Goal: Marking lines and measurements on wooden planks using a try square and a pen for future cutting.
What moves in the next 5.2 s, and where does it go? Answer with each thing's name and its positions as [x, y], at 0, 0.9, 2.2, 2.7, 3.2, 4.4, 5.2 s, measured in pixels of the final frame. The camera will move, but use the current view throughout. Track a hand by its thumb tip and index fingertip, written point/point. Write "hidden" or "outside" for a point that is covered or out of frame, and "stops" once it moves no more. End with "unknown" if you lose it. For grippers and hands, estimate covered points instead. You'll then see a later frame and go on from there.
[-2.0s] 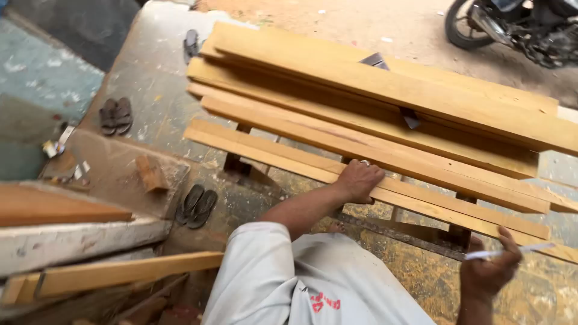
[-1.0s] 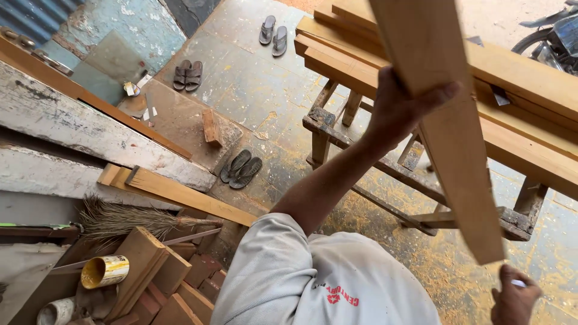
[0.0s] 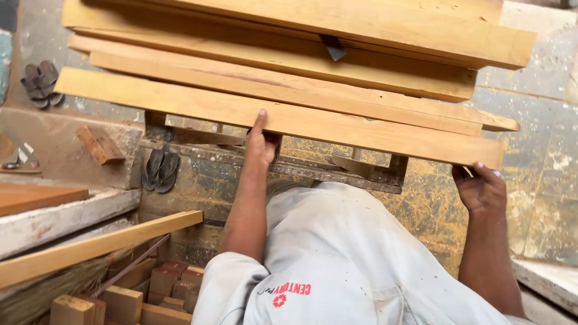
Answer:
flat wooden plank: [280, 118] [275, 123] [284, 141] [284, 141] [284, 141] hidden hidden
long wooden plank with tapered end: [289, 81] [289, 81] [264, 98] [255, 108] [297, 133] [307, 139] [307, 139]
shorter pencil-marked wooden plank: [284, 92] [284, 92] [275, 109] [266, 129] [296, 153] hidden hidden
metal try square: [332, 47] [332, 47] [332, 47] [332, 47] [332, 47] [283, 13] outside
white ballpoint pen: [492, 172] [499, 137] hidden hidden hidden [367, 35] [399, 70]
left hand: [263, 113]/[265, 114] [260, 117]/[249, 108] [238, 104]/[241, 86] [232, 109]/[227, 96] [258, 146]/[233, 120] [267, 24]/[262, 18] outside
right hand: [476, 165]/[479, 151] [475, 150]/[503, 125] unknown

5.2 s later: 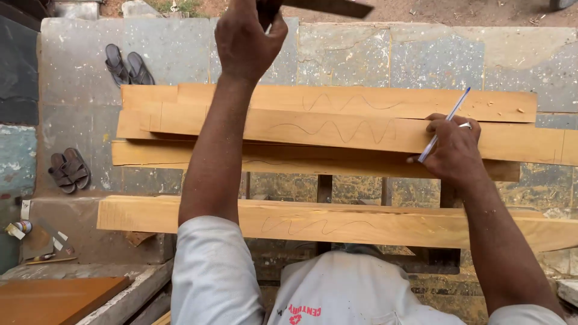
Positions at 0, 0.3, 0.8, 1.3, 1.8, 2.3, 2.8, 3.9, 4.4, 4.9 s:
long wooden plank with tapered end: [339, 224] [339, 224] [339, 224] [339, 224] [339, 224] [339, 224] [339, 224] [360, 199] [344, 187] [374, 201]
metal try square: [294, 5] [273, 65] [324, 186] [467, 252] [467, 215] [478, 210] [479, 210] stops
white ballpoint pen: [444, 125] [450, 148] outside outside [549, 232] [529, 228] [513, 224] [510, 196] [490, 174] [531, 189]
left hand: [274, 12]/[261, 5] [291, 66]/[264, 65] [325, 221]/[324, 188] [422, 259]/[424, 243] [425, 229]/[433, 214] [434, 226]/[442, 208] [436, 225]/[443, 207] stops
right hand: [406, 163]/[428, 131] [408, 172]/[434, 152] [521, 195]/[558, 192] outside [532, 220]/[526, 213] [506, 218]/[504, 211] [497, 217]/[495, 211] [505, 180]/[507, 170] [481, 173]/[483, 164] [509, 183]/[508, 170]

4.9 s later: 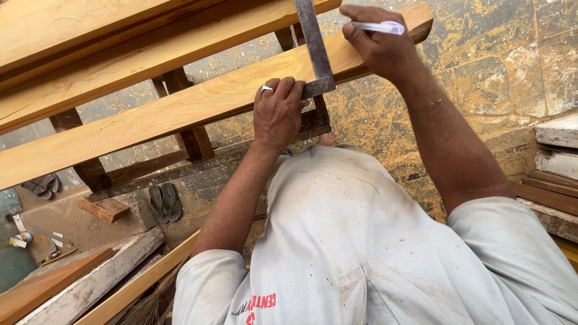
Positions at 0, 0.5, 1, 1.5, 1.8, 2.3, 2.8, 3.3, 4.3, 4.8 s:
metal try square: [322, 68] [322, 66] [321, 64] [329, 55] [349, 47] [349, 48] [350, 46] [355, 45] [366, 39] [280, 50]
white ballpoint pen: [373, 27] [355, 36] [358, 51] [397, 16] [399, 11] [381, 12] [388, 15] [423, 14] [410, 29] [394, 45]
left hand: [306, 103]/[299, 83] [306, 104]/[300, 82] [305, 102]/[300, 82] [315, 98]/[311, 76] [332, 90]/[328, 67] [331, 88]/[326, 66] [331, 88]/[328, 64] [338, 88]/[335, 63] [348, 82]/[343, 57] [280, 100]/[285, 87]
right hand: [347, 29]/[345, 15] [335, 38]/[335, 33] [339, 49]/[338, 47] [375, 15]/[371, 13] [377, 12]/[371, 9] [362, 13]/[360, 8] [370, 22]/[367, 19] [395, 18]/[393, 17] [387, 34]/[387, 34] [366, 38]/[363, 32]

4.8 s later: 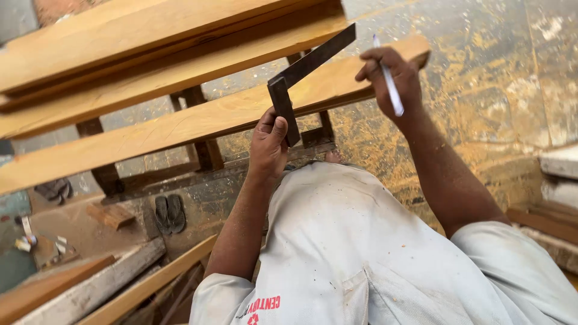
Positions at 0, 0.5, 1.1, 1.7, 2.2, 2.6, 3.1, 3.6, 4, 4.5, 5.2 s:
metal try square: [289, 78] [196, 146] [153, 151] [157, 145] [166, 146] [165, 142] [163, 145] [161, 147] [164, 140] [133, 146] [146, 149]
white ballpoint pen: [388, 77] [243, 155] [197, 163] [135, 129] [127, 138] [123, 140] [122, 136] [128, 130] [122, 148] [98, 139] [109, 135]
left hand: [287, 121]/[291, 110] [228, 154]/[229, 149] [185, 167]/[176, 161] [184, 158]/[183, 156] [189, 155]/[191, 154] [190, 154]/[190, 150] [186, 156]/[188, 155] [184, 157]/[185, 154] [190, 152]/[191, 155] [163, 157]/[159, 156] [169, 160]/[169, 159]
right hand: [364, 70]/[361, 65] [241, 170]/[227, 155] [200, 166]/[182, 162] [137, 142]/[139, 138] [134, 155]/[137, 149] [128, 155]/[130, 150] [130, 153]/[135, 149] [139, 149]/[145, 145] [132, 164]/[131, 160] [105, 153]/[107, 149] [117, 149]/[122, 146]

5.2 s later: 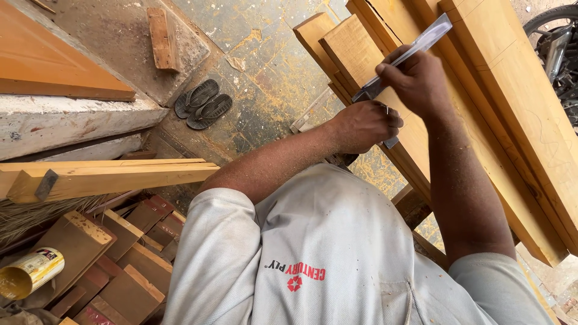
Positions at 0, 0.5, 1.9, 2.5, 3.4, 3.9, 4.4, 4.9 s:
long wooden plank with tapered end: [422, 155] [422, 155] [422, 155] [443, 172] [434, 167] [429, 167] stops
metal try square: [372, 88] [370, 84] [373, 67] [406, 136] [404, 101] [410, 98] [402, 98] [390, 76]
white ballpoint pen: [408, 54] [416, 59] [393, 71] [477, 204] [486, 216] [506, 134] [441, 84] [479, 88]
left hand: [380, 133]/[382, 135] [376, 130]/[379, 133] [369, 126]/[383, 126] [432, 192]/[444, 183] [402, 157]/[417, 146] [413, 151]/[426, 143] [411, 146]/[422, 141] [398, 126]/[407, 117]
right hand: [383, 64]/[385, 68] [381, 66]/[389, 66] [363, 81]/[369, 77] [448, 223]/[475, 197] [454, 220]/[475, 207] [486, 124]/[480, 124] [414, 87]/[422, 88] [444, 83]/[456, 91]

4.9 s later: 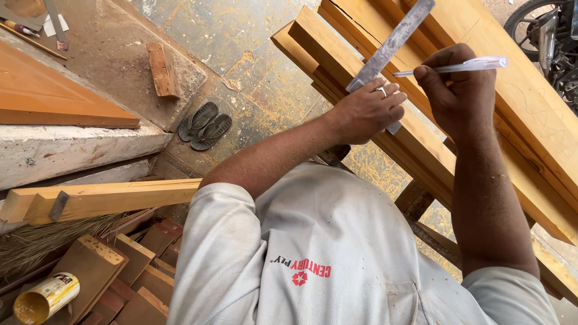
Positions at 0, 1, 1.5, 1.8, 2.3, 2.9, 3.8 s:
long wooden plank with tapered end: [438, 152] [438, 152] [438, 152] [438, 152] [422, 184] [455, 210] [520, 257]
metal try square: [371, 70] [364, 72] [525, 162] [547, 228] [516, 253] [518, 269] [515, 269]
white ballpoint pen: [452, 68] [386, 54] [525, 188] [545, 246] [538, 300] [538, 299] [542, 311]
left hand: [387, 117]/[394, 107] [383, 118]/[391, 110] [485, 224]/[500, 193] [487, 241]/[498, 235] [483, 267]/[497, 255] [491, 274]/[508, 267] [490, 273]/[508, 266]
right hand: [418, 68]/[431, 73] [367, 55]/[373, 54] [516, 169]/[525, 166] [529, 229]/[546, 232] [527, 283]/[537, 293] [532, 287]/[540, 291] [544, 303]/[541, 298]

